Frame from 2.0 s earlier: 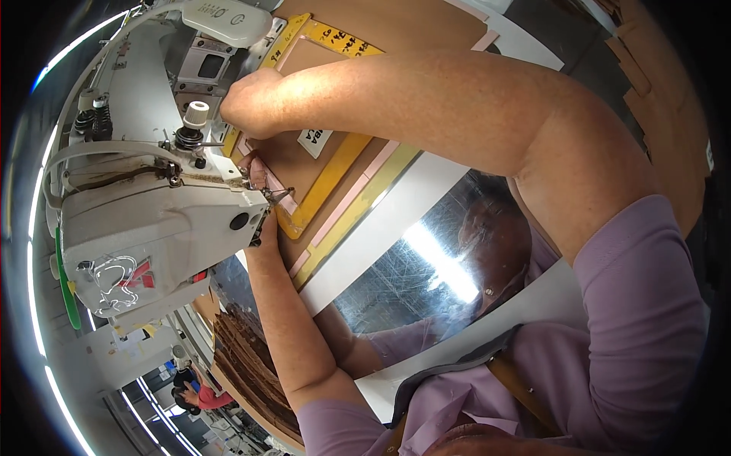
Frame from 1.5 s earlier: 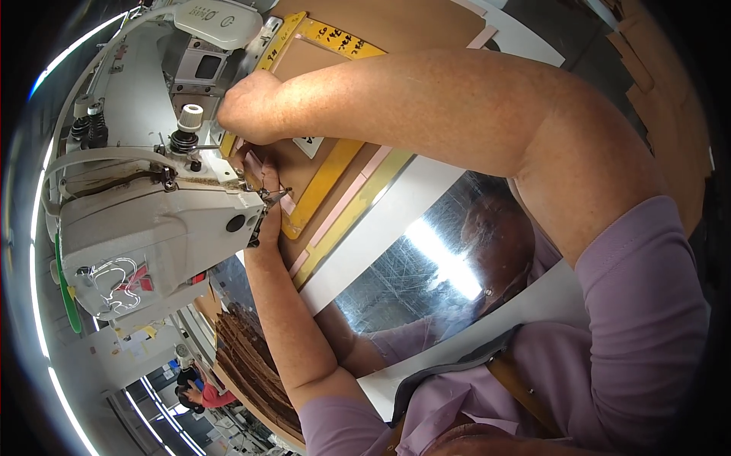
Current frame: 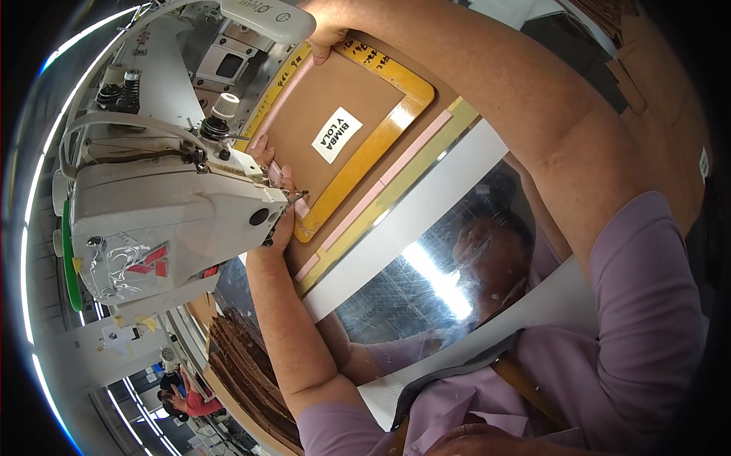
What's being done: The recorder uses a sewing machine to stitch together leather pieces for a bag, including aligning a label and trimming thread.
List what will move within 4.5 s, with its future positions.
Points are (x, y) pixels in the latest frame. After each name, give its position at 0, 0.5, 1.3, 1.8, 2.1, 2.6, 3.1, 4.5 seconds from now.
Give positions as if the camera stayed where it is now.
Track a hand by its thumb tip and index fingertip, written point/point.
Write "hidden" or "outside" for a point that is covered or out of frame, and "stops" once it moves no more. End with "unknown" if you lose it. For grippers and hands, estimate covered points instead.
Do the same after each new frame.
brown labelled bag panel in yellow template frame: (323, 123) (330, 121) (327, 151) (328, 146) stops
left hand: (278, 169)/(271, 153) (286, 168)/(267, 141) (309, 198)/(299, 186) (322, 228)/(309, 203) (322, 227)/(310, 203) (340, 229)/(310, 202) (345, 226)/(312, 199) (344, 222)/(312, 197)
right hand: (320, 61)/(312, 40) (312, 70)/(306, 51) (294, 164)/(273, 143) (301, 170)/(275, 139) (302, 174)/(275, 139) (304, 176)/(276, 140) (309, 179)/(279, 136) (313, 179)/(281, 143)

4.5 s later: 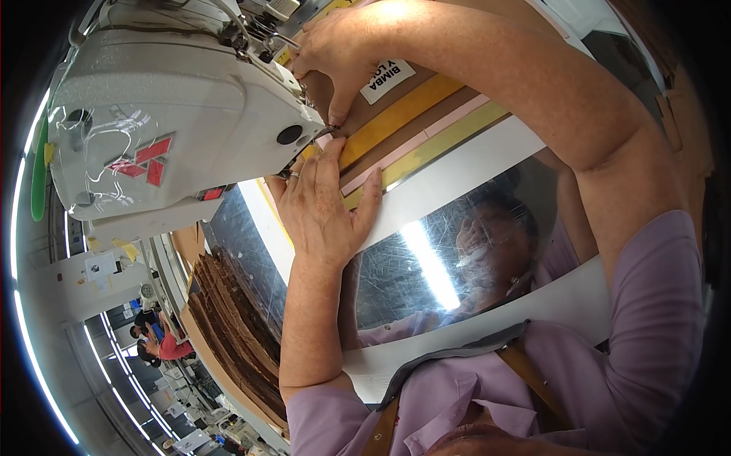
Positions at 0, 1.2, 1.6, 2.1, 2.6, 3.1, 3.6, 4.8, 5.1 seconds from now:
brown labelled bag panel in yellow template frame: (370, 87) (366, 82) (366, 81) (372, 84) (371, 82) (378, 78) (387, 87) (377, 73) (375, 71)
left hand: (368, 172)/(339, 138) (405, 169)/(343, 133) (404, 169)/(342, 132) (402, 167)/(340, 133) (405, 165)/(343, 131) (410, 159)/(349, 126) (406, 162)/(345, 124) (406, 167)/(342, 124) (406, 168)/(344, 134)
right hand: (341, 121)/(312, 80) (335, 118)/(312, 83) (335, 112)/(316, 86) (343, 115)/(314, 75) (337, 111)/(308, 73) (339, 110)/(325, 71) (343, 112)/(317, 71) (340, 119)/(338, 98) (340, 113)/(339, 97)

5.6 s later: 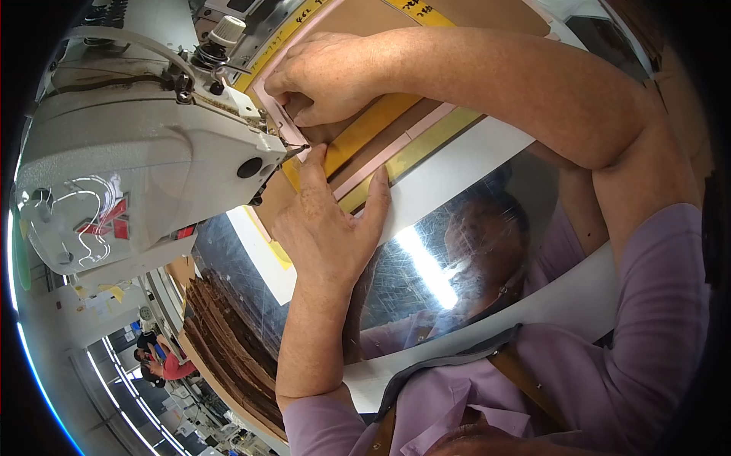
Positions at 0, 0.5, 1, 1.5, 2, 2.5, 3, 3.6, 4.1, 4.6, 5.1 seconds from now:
brown labelled bag panel in yellow template frame: (345, 80) (348, 80) (352, 75) (350, 70) (353, 72) (353, 71) (354, 71) (353, 71) (349, 65) (357, 74) (373, 101)
left hand: (379, 175)/(319, 150) (386, 173)/(321, 142) (390, 171)/(320, 142) (391, 172)/(325, 145) (388, 173)/(322, 147) (387, 172)/(320, 143) (386, 173)/(321, 144) (387, 168)/(320, 139) (384, 164)/(323, 136) (386, 183)/(329, 146) (397, 234)/(345, 184)
right hand: (303, 116)/(288, 98) (303, 113)/(292, 100) (308, 108)/(293, 95) (310, 118)/(296, 93) (316, 121)/(294, 96) (312, 124)/(293, 98) (314, 124)/(293, 97) (318, 120)/(294, 94) (313, 115)/(290, 88) (311, 104)/(288, 90) (326, 124)/(300, 111)

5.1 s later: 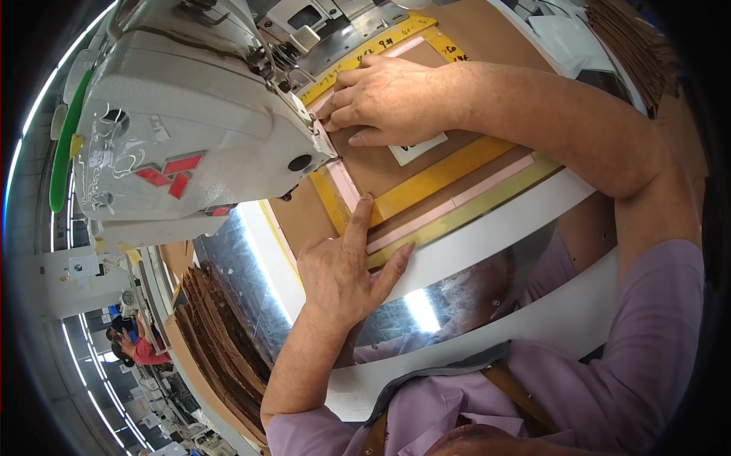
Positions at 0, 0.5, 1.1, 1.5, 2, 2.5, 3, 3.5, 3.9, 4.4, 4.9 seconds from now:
brown labelled bag panel in yellow template frame: (400, 128) (416, 156) (426, 171) (428, 174) (426, 172) (428, 177) (428, 173) (428, 172) (431, 169) (431, 168) (437, 156)
left hand: (404, 248)/(365, 197) (420, 284)/(380, 227) (428, 310)/(393, 254) (411, 258)/(395, 227) (396, 235)/(367, 193) (397, 234)/(366, 190) (396, 233)/(369, 190) (394, 232)/(367, 189) (396, 231)/(366, 187) (392, 225)/(364, 177) (393, 216)/(364, 175)
right hand: (355, 141)/(331, 125) (381, 173)/(357, 143) (395, 203)/(373, 164) (394, 207)/(371, 170) (396, 205)/(372, 169) (427, 187)/(398, 155) (430, 166)/(411, 137) (418, 156)/(412, 132) (417, 161)/(410, 138) (453, 124)/(465, 93) (462, 126)/(466, 98)

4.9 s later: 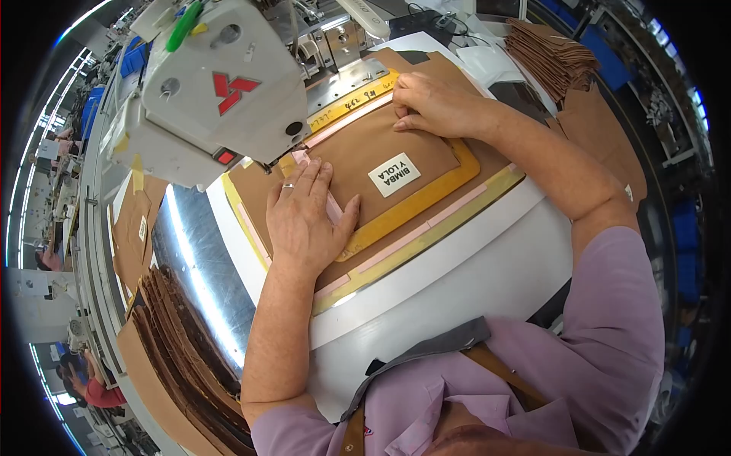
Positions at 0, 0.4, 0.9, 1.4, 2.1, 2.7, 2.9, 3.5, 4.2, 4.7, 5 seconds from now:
left hand: (348, 201)/(324, 167) (349, 198)/(326, 165) (343, 204)/(327, 176) (335, 214)/(328, 208) (327, 218)/(319, 208) (327, 223)/(315, 215) (337, 220)/(322, 213) (299, 218)/(284, 213) (234, 228)/(229, 224) (241, 222)/(237, 220) (248, 220)/(245, 226)
right hand: (401, 130)/(404, 109) (396, 122)/(398, 104) (387, 128)/(390, 120) outside (505, 1)/outside (507, 9)/outside (525, 9)/outside (515, 0)/outside (503, 8)/outside (520, 8)/outside outside

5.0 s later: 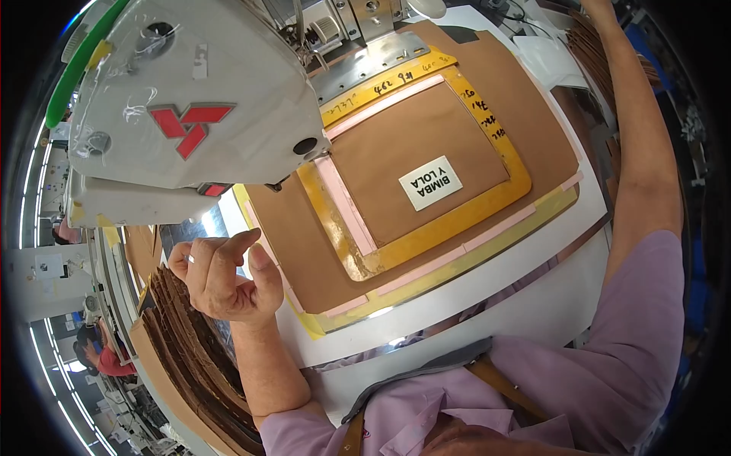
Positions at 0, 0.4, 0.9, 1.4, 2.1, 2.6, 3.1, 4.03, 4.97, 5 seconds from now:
left hand: (251, 237)/(251, 237) (282, 229)/(275, 226) (341, 225)/(329, 215) (333, 222)/(324, 213) (333, 219)/(324, 214) (333, 219)/(323, 214) (332, 218)/(324, 212) (332, 212)/(321, 210) (323, 212)/(316, 209) (321, 213)/(314, 210)
right hand: outside outside (364, 130)/(349, 126) (339, 152)/(328, 148) (329, 147)/(323, 137) (334, 161)/(334, 156) (353, 154)/(349, 152) (333, 149)/(323, 148) (329, 155)/(320, 150) (327, 156)/(318, 151)

